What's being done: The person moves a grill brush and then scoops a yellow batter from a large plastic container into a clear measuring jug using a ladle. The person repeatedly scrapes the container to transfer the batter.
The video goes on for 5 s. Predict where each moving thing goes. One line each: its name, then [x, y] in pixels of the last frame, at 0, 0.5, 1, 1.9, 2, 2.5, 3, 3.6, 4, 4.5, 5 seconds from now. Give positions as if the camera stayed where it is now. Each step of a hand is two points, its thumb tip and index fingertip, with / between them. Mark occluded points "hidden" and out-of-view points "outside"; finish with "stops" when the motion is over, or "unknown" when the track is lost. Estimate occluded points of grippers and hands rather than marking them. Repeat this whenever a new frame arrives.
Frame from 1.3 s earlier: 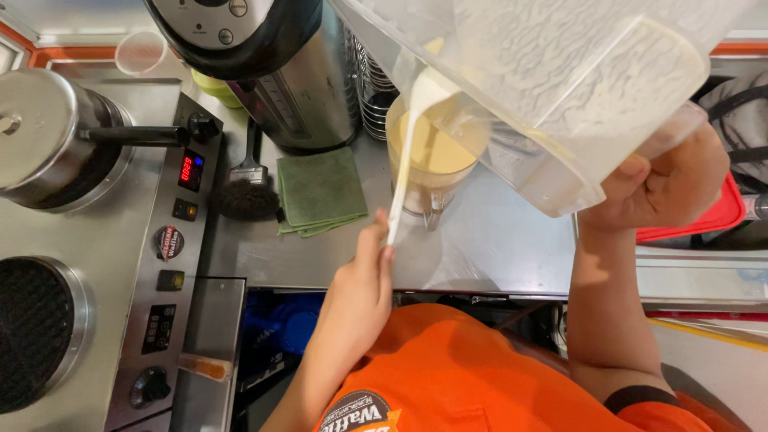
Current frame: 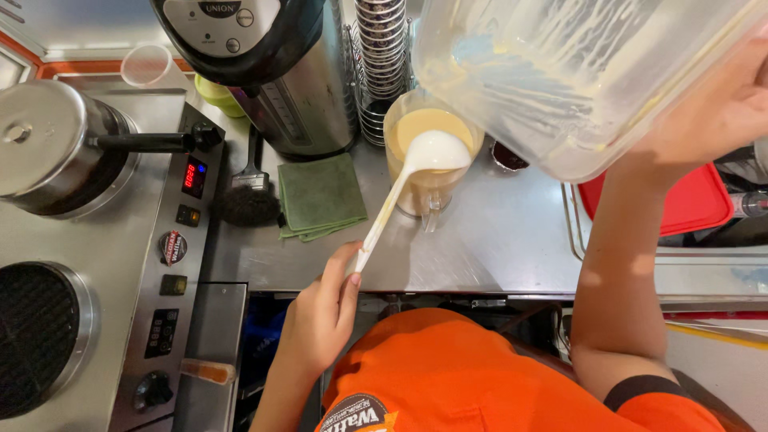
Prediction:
large clear plastic container: [564, 72] [568, 39] [558, 32] [538, 31] stops
white plastic ladle: [395, 194] [389, 189] [384, 187] [398, 132] [392, 108] [353, 94] [340, 93] stops
red plastic lid: [672, 202] [672, 202] [672, 202] [672, 202] [672, 202] [672, 202] [700, 155] [745, 109] outside outside outside
left hand: [354, 279]/[354, 246] [357, 274]/[349, 260] [355, 270]/[343, 255] [393, 144]/[390, 126] [416, 93]/[399, 101] [318, 54]/[320, 64] [257, 186]/[290, 198] [211, 233]/[255, 236] [246, 228]/[285, 230] [231, 268]/[274, 263] [257, 275]/[294, 271]
right hand: [743, 38]/[707, 32] [690, 22]/[650, 48] [599, 60]/[578, 60] [613, 172]/[603, 167] [634, 196]/[625, 190] [703, 248]/[710, 241] [735, 208]/[747, 218] outside/[758, 146] outside [450, 40]/[467, 13] [458, 41]/[470, 22]

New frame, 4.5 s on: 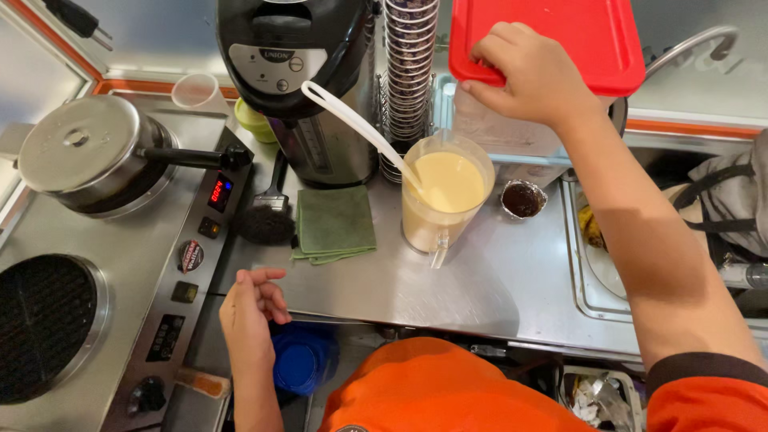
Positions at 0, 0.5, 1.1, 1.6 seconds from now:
red plastic lid: [550, 34] [540, 28] [418, 54] hidden
left hand: [238, 273]/[279, 273] [261, 283]/[297, 284] [240, 357]/[251, 353] outside
right hand: [469, 87]/[487, 65] [477, 88]/[489, 73] [319, 274]/[296, 266] [243, 180]/[213, 143]

